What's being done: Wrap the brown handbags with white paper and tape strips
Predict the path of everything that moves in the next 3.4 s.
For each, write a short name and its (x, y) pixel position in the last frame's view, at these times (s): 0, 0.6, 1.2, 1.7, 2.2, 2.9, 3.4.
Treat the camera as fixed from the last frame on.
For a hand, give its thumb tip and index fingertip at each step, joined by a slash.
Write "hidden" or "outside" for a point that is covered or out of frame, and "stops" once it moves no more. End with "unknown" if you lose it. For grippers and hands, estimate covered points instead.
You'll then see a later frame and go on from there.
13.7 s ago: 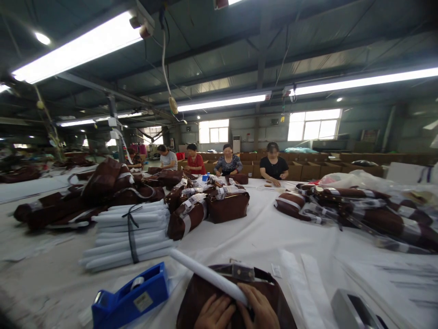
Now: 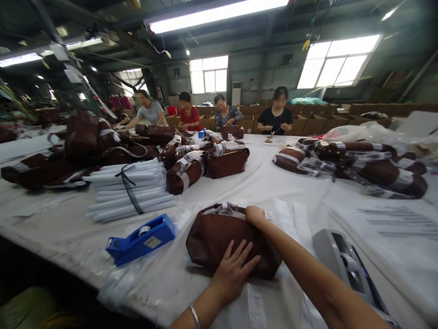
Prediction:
translucent white wrapping strip: hidden (255, 306) (257, 310) (257, 229) (263, 217) (255, 236) (256, 244)
left hand: (244, 269)/(260, 258) (244, 269)/(260, 259) (244, 269)/(260, 259) (246, 272)/(260, 259) (252, 263)/(260, 259) (245, 272)/(253, 253) (248, 273)/(259, 260)

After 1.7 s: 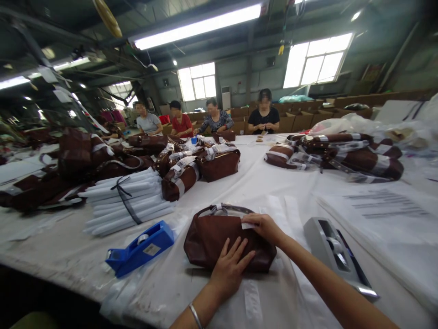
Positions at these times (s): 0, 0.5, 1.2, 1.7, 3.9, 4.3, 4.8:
translucent white wrapping strip: (249, 226) (251, 213) (248, 233) (250, 240) (251, 247) stops
left hand: (243, 268)/(254, 254) (248, 259)/(255, 254) (241, 269)/(247, 248) (244, 269)/(254, 255) (246, 269)/(255, 264) (245, 269)/(253, 256) (246, 271)/(253, 256)
right hand: (252, 226)/(240, 223) (257, 213)/(247, 207) (252, 275)/(242, 259) (249, 244)/(251, 223) (268, 295)/(260, 277) outside/(254, 312) (268, 316)/(259, 313)

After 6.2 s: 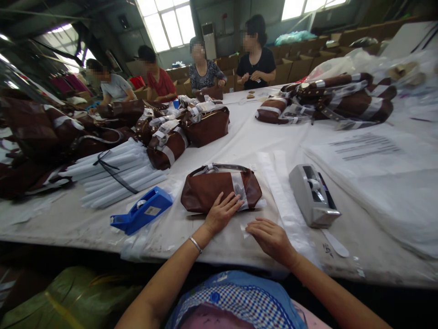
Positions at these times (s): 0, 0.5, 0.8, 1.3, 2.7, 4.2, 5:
piece of clear tape: hidden hidden hidden hidden hidden (334, 237) (290, 207)
left hand: (234, 210)/(243, 202) (235, 212)/(242, 207) (234, 214)/(242, 208) (234, 215)/(241, 209) (238, 204)/(239, 195) stops
right hand: (254, 232)/(246, 232) (246, 207)/(240, 205) (251, 220)/(244, 218) (249, 212)/(240, 211) (243, 187)/(237, 183) (342, 227)/(338, 227) (296, 209)/(287, 207)

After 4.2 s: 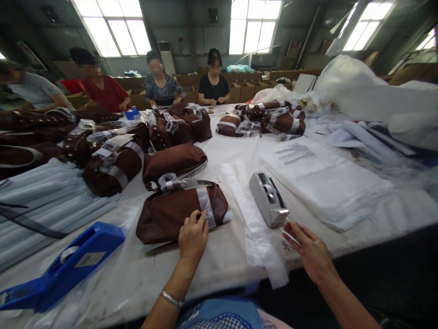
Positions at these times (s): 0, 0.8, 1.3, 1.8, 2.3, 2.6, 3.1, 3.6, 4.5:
brown leather handbag: (181, 214) (182, 213) (183, 211) (185, 211) (184, 213) (184, 214) (184, 213) (183, 229) hidden
piece of clear tape: (287, 234) (252, 216) (199, 196) (191, 172) hidden hidden hidden hidden hidden
left hand: (205, 221)/(206, 211) (205, 222)/(205, 210) (206, 223)/(205, 211) (206, 223)/(206, 210) (185, 237)/(187, 223) (148, 249)/(162, 230) (151, 251)/(161, 231) (151, 271)/(155, 251) unknown
right hand: (291, 224)/(288, 224) (256, 217)/(249, 217) (203, 204)/(205, 202) (202, 174)/(202, 172) (200, 208)/(193, 196) (199, 211)/(195, 201) (184, 241)/(186, 240) (185, 271)/(187, 263) (200, 203)/(207, 198)

